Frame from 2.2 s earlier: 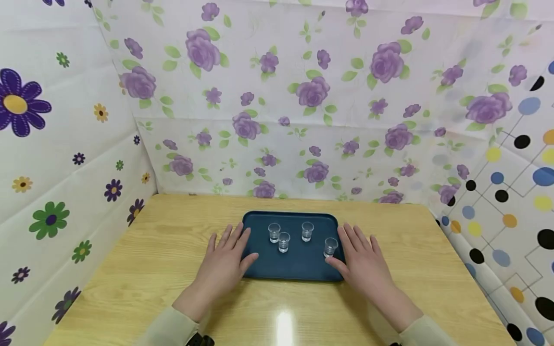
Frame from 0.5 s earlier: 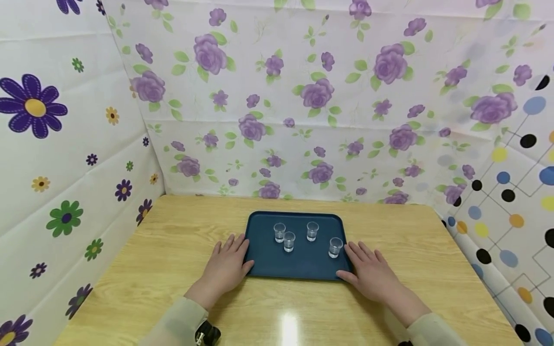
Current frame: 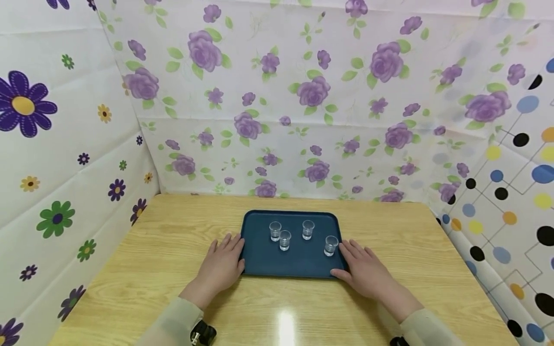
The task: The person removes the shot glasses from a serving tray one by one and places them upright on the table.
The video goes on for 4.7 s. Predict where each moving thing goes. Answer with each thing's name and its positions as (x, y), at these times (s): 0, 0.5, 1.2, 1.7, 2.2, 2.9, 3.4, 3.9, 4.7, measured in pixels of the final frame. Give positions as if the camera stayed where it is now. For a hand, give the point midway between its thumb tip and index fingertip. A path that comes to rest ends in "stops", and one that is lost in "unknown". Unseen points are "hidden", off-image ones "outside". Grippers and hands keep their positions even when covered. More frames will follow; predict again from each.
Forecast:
clear shot glass: (331, 245) (331, 245) (331, 245) (331, 245) (327, 244) (337, 239) (348, 236) (363, 233) (371, 233)
right hand: (331, 255) (328, 251) (324, 238) (322, 238) (323, 240) (331, 236) (342, 231) (356, 227) (364, 228)

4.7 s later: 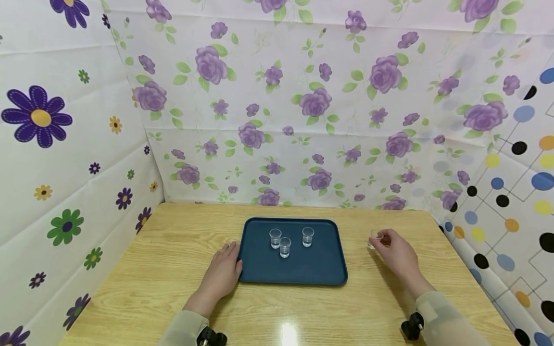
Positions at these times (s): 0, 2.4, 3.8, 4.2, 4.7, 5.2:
clear shot glass: (307, 236) (307, 236) (311, 239) (319, 241) (336, 245) (355, 248)
right hand: (367, 235) (303, 229) (305, 234) (313, 236) (328, 239) (346, 241)

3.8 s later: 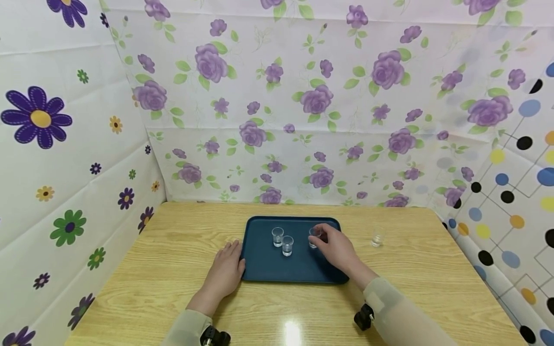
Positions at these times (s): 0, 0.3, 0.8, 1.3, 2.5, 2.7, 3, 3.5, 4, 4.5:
clear shot glass: (313, 237) (322, 239) (338, 243) (357, 247) (395, 245) (395, 244) (394, 242) stops
right hand: (307, 232) (315, 234) (330, 237) (348, 239) (387, 238) (388, 236) (386, 232) (385, 226) (364, 216) (333, 218)

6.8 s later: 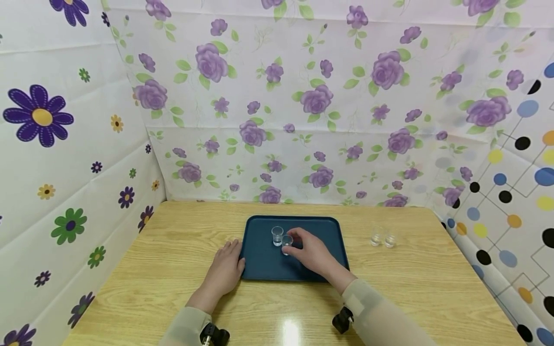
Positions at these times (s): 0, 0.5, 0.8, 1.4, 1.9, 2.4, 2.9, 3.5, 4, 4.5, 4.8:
clear shot glass: (287, 244) (287, 245) (289, 245) (298, 243) (316, 242) (335, 243) (357, 244) (373, 248) (382, 251) stops
right hand: (282, 239) (281, 240) (283, 241) (292, 239) (309, 237) (329, 238) (350, 237) (366, 240) (375, 244) stops

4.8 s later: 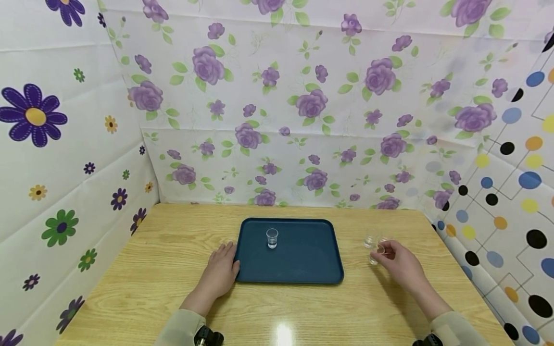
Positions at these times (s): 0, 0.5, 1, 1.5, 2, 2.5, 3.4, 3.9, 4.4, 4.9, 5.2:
right hand: (370, 247) (370, 240) (360, 227) (334, 224) (311, 226) (289, 231) (272, 232) (268, 231) (267, 232) (268, 235) (271, 237)

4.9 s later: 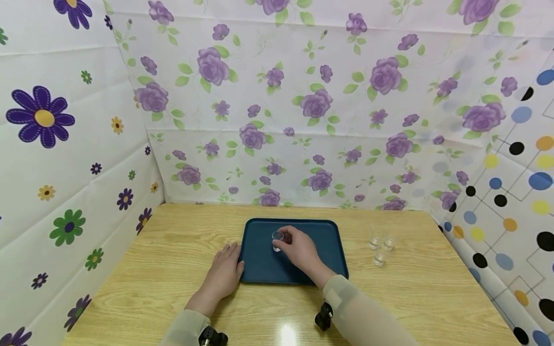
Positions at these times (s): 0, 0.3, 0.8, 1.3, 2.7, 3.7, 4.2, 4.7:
clear shot glass: (277, 241) (281, 243) (293, 244) (309, 247) (369, 249) (408, 254) (402, 256) (399, 257)
right hand: (272, 236) (275, 237) (287, 239) (302, 242) (361, 241) (398, 247) stops

